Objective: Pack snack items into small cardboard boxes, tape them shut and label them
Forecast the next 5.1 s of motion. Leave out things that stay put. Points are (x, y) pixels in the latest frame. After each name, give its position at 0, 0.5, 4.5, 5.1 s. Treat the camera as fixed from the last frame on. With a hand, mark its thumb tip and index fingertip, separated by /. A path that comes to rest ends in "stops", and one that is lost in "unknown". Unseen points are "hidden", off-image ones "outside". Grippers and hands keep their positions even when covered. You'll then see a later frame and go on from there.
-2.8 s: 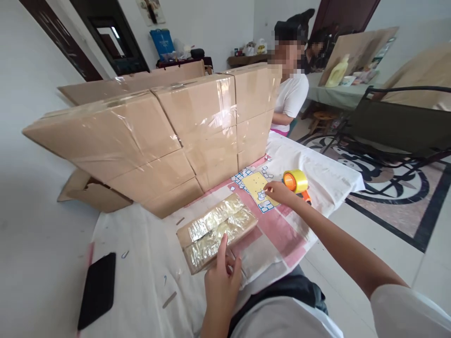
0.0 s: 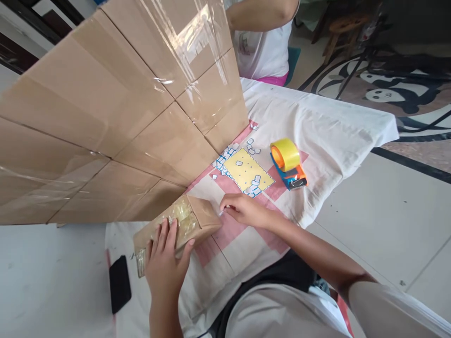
small taped cardboard box: (178, 231) (177, 232) (273, 95) (273, 95)
small cardboard box with flaps: hidden hidden (87, 200) (54, 224)
small white label: (221, 209) (205, 208) hidden hidden
left hand: (189, 238)/(174, 219) (189, 238)/(175, 220) (87, 215)/(85, 212) (66, 250)/(64, 238)
right hand: (228, 208)/(221, 214) (207, 210)/(201, 204) unknown

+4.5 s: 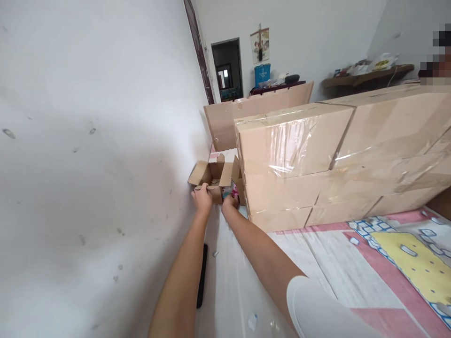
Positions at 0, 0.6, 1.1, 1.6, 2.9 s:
small cardboard box with flaps: (214, 178) (206, 185) (263, 241) outside outside
pink and white snack packet: hidden (229, 198) outside hidden outside
left hand: (208, 189)/(206, 186) (199, 210)/(203, 199) unknown

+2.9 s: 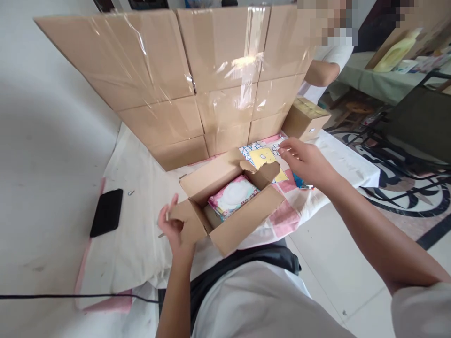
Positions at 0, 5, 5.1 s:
right hand: (278, 154)/(274, 154) (320, 162)/(331, 157) (316, 163)/(318, 164)

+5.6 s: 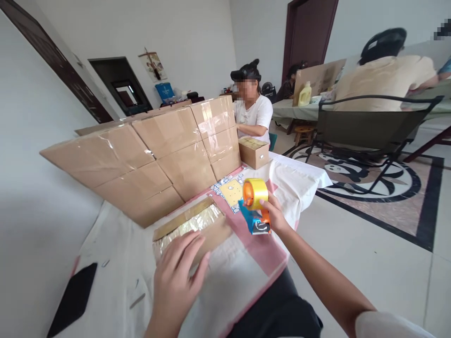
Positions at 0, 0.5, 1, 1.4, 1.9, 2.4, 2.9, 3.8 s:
small cardboard box with flaps: (190, 233) (194, 247) stops
tape dispenser with yellow roll: (255, 205) (254, 243) (253, 234) (250, 228) (247, 223) (255, 232) (262, 230) (272, 227)
strip of clear tape: hidden hidden hidden hidden (250, 280) (263, 287) (268, 290) (269, 291)
left hand: (203, 252)/(205, 237) (253, 244)/(232, 200) (249, 264)/(252, 264) (244, 273)/(249, 275) (242, 285)/(249, 290) (254, 281)/(256, 285) (263, 301)/(269, 314) (265, 292)/(268, 315)
right hand: (259, 198)/(253, 193) (270, 225)/(241, 219) (266, 238)/(250, 236) (268, 209)/(255, 217) (261, 202)/(250, 212) (270, 213)/(250, 208) (265, 217)/(261, 206) (277, 215)/(272, 207)

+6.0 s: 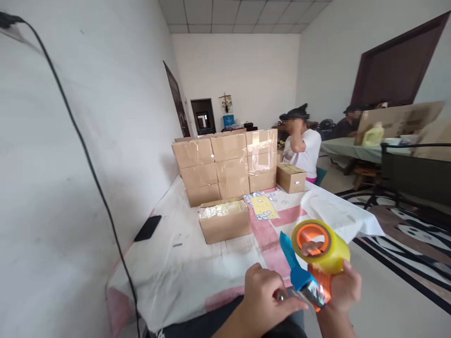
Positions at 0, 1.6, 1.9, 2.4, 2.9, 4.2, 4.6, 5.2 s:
tape dispenser with yellow roll: (315, 261) (292, 213) stops
strip of clear tape: (290, 294) (220, 234) (227, 226) (229, 216) (210, 209) (216, 208) stops
left hand: (313, 310)/(285, 299) (224, 231)/(215, 218) (225, 238)/(215, 223) (224, 241)/(213, 228) (213, 225)/(210, 212) (226, 241)/(227, 233) (227, 242)/(228, 234) (242, 241)/(244, 235)

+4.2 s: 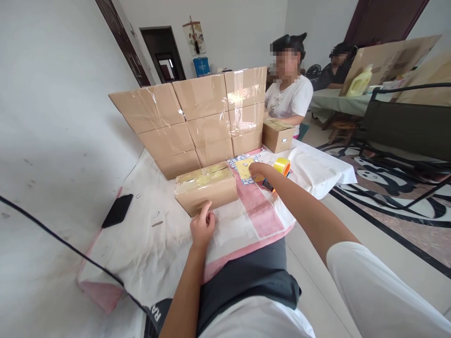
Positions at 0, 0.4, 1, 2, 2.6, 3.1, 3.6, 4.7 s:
yellow label sheet: (246, 169) (246, 169) (250, 168) (252, 174) (265, 176) (270, 177) (281, 171) (281, 180)
left hand: (211, 212)/(211, 204) (212, 213)/(212, 204) (227, 210)/(229, 203) (245, 182)/(251, 188) (243, 192)/(247, 197) (250, 194)/(244, 188) (255, 193)/(248, 187) (247, 190)/(247, 190)

